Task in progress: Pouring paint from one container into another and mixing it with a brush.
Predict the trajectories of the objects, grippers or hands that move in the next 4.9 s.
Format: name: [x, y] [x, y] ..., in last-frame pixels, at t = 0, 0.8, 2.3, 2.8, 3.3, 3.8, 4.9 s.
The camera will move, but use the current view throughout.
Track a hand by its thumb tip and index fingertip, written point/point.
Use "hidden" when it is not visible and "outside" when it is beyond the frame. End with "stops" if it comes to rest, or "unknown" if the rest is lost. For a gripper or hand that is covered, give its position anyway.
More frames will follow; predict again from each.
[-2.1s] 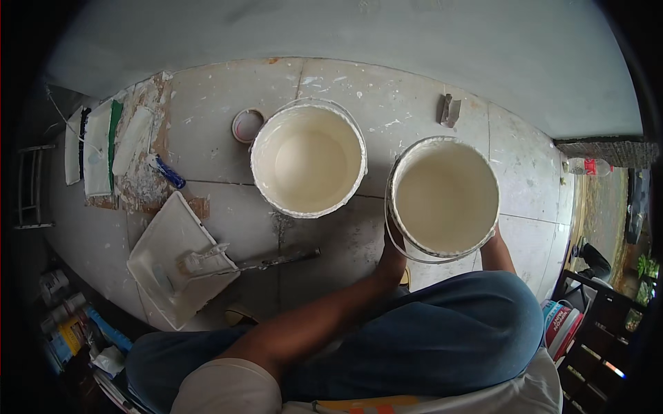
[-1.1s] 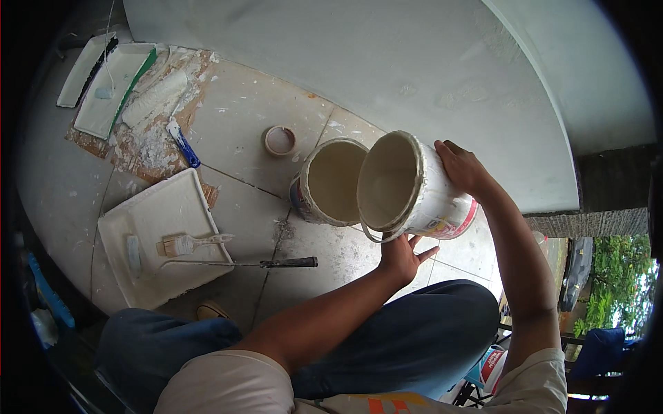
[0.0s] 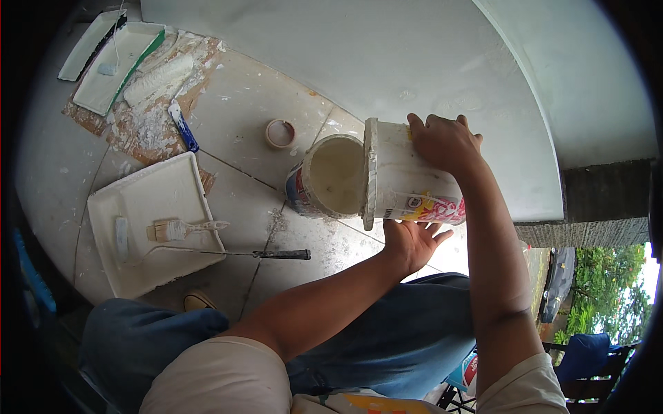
white paint bucket with red and yellow label: [414, 174] [401, 161] [401, 172] [398, 167] [402, 169] [424, 164] [416, 166]
left hand: [396, 197]/[428, 196] [385, 182]/[415, 180] [388, 193]/[419, 191] [380, 189]/[408, 184] [387, 191]/[417, 187] [404, 196]/[435, 191] [399, 201]/[431, 197]
right hand: [414, 119]/[430, 133] [405, 111]/[420, 119] [405, 122]/[420, 129] [403, 120]/[410, 124] [406, 122]/[420, 129] [434, 110]/[443, 128] [419, 111]/[432, 123]

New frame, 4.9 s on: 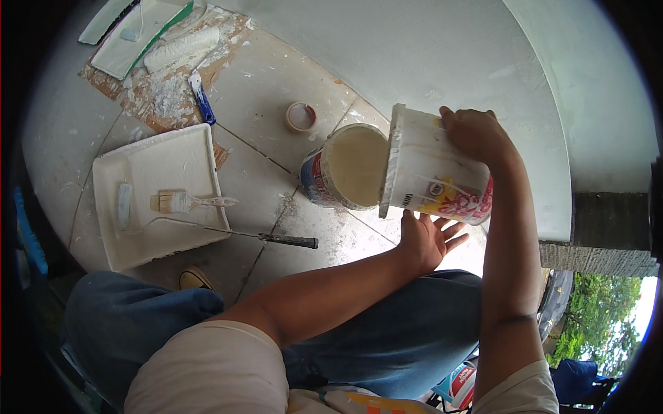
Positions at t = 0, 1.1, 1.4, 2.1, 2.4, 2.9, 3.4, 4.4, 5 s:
white paint bucket with red and yellow label: [435, 167] [397, 166] [398, 159] [413, 165] [405, 167] [400, 171] [406, 168] [403, 160] [399, 159]
left hand: [415, 200]/[445, 200] [432, 259]/[424, 253] [415, 232]/[423, 221] [343, 155]/[363, 154] [327, 150]/[347, 147] [319, 144]/[342, 139] [325, 152]/[351, 149] [403, 169]/[390, 116] [375, 182]/[363, 110]
right hand: [445, 111]/[455, 126] [404, 110]/[419, 120] [401, 103]/[412, 112] [467, 108]/[462, 115] [492, 113]/[478, 118] [461, 265]/[443, 279] [496, 219]/[480, 220] [474, 165]/[428, 175] [480, 147]/[433, 163]

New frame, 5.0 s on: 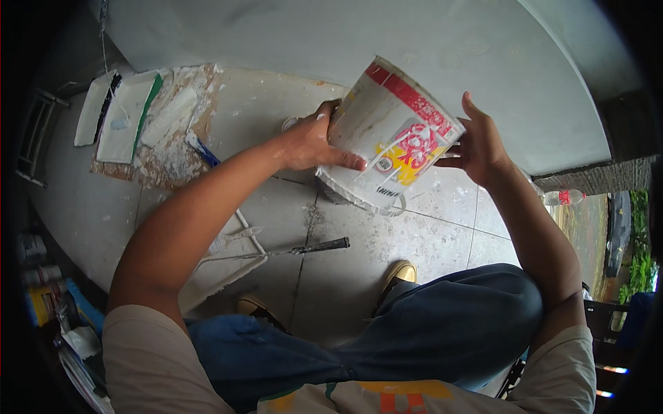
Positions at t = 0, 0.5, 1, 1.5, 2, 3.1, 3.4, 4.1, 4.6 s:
white paint bucket with red and yellow label: [388, 137] [409, 115] [414, 119] [406, 119] [398, 126] [405, 114] [399, 113] [406, 113] [400, 114]
paint-covered flat paintbrush: [228, 239] [228, 239] [228, 239] [228, 239] [228, 239] [249, 235] [333, 230] hidden hidden
left hand: [364, 170]/[340, 103] [388, 165]/[355, 117] [382, 172]/[355, 113] [408, 186]/[327, 85] [388, 175]/[335, 106] [396, 169]/[377, 107] [393, 173]/[361, 108] [394, 170]/[372, 120] [392, 173]/[367, 123]
right hand: [467, 92]/[430, 126] [476, 94]/[450, 102] [476, 97]/[454, 101] [459, 93]/[437, 101] unknown

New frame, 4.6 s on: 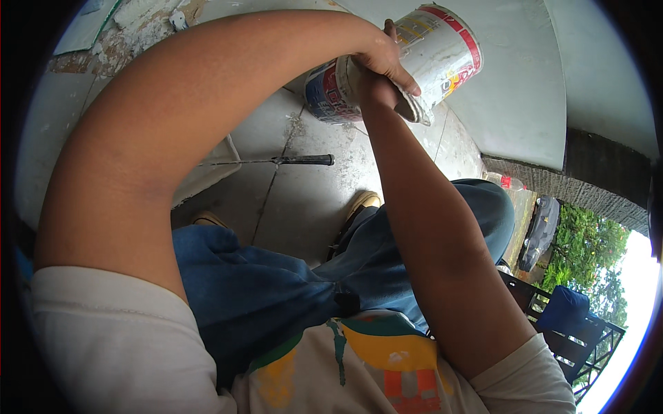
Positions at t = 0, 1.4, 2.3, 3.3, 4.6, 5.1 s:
white paint bucket with red and yellow label: [433, 60] [459, 64] [432, 58] [435, 59] [434, 66] [440, 63]
left hand: [419, 104]/[387, 54] [418, 106]/[394, 49] [415, 102]/[390, 50] [421, 103]/[393, 47] [436, 108]/[382, 53] [429, 110]/[390, 44]
right hand: [363, 76]/[376, 62] [372, 66]/[390, 52] [364, 84]/[376, 79] [383, 82]/[375, 82] [366, 101]/[373, 101] [372, 72]/[384, 64]

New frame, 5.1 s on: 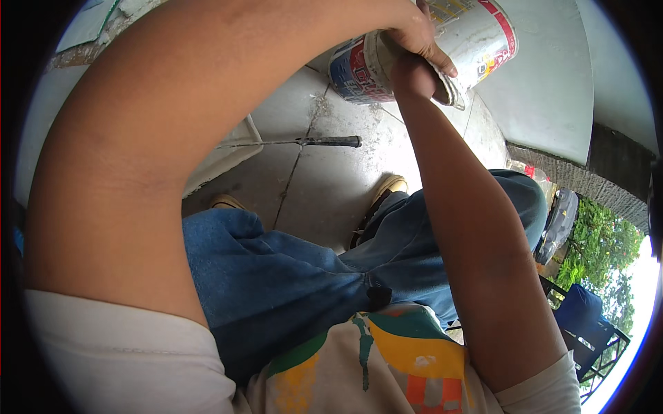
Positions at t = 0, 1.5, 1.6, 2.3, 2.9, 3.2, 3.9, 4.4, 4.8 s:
white paint bucket with red and yellow label: [466, 41] [466, 39] [471, 41] [464, 51] [474, 55] [465, 49] stops
left hand: [456, 90]/[410, 21] [457, 81]/outside [459, 80]/outside [451, 81]/[405, 2] [468, 93]/[421, 28] [454, 83]/[409, 8] [466, 97]/[403, 21] [451, 77]/[404, 9] [447, 80]/[402, 13]
right hand: [391, 50]/[403, 42] [404, 77]/[414, 83] [403, 79]/[415, 83] [392, 89]/[389, 102] [409, 67]/[413, 68] [410, 78]/[401, 95] [404, 63]/[405, 66] [401, 66]/[403, 64] [409, 69]/[407, 73]

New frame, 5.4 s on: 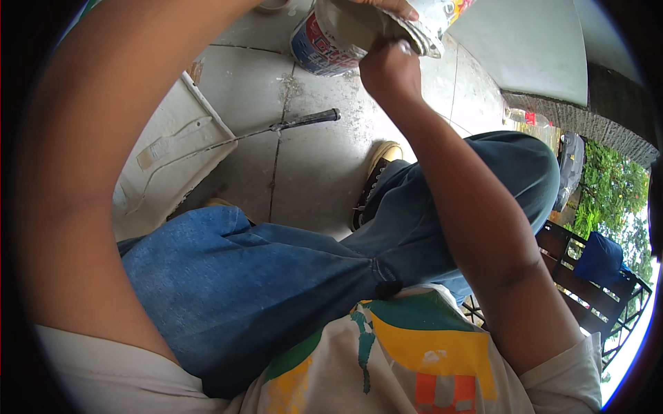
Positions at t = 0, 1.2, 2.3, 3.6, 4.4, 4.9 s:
white paint bucket with red and yellow label: [430, 16] [428, 5] outside outside outside outside
paint-covered flat paintbrush: hidden [377, 56] [390, 69] [430, 62] [439, 48] outside
left hand: [421, 28]/outside [433, 35]/outside [381, 32]/[390, 10] [416, 18]/outside outside outside
right hand: [369, 52]/[368, 58] [367, 66]/[369, 80] [423, 98]/[429, 96] [469, 92]/[467, 86] [471, 71]/[469, 63] outside

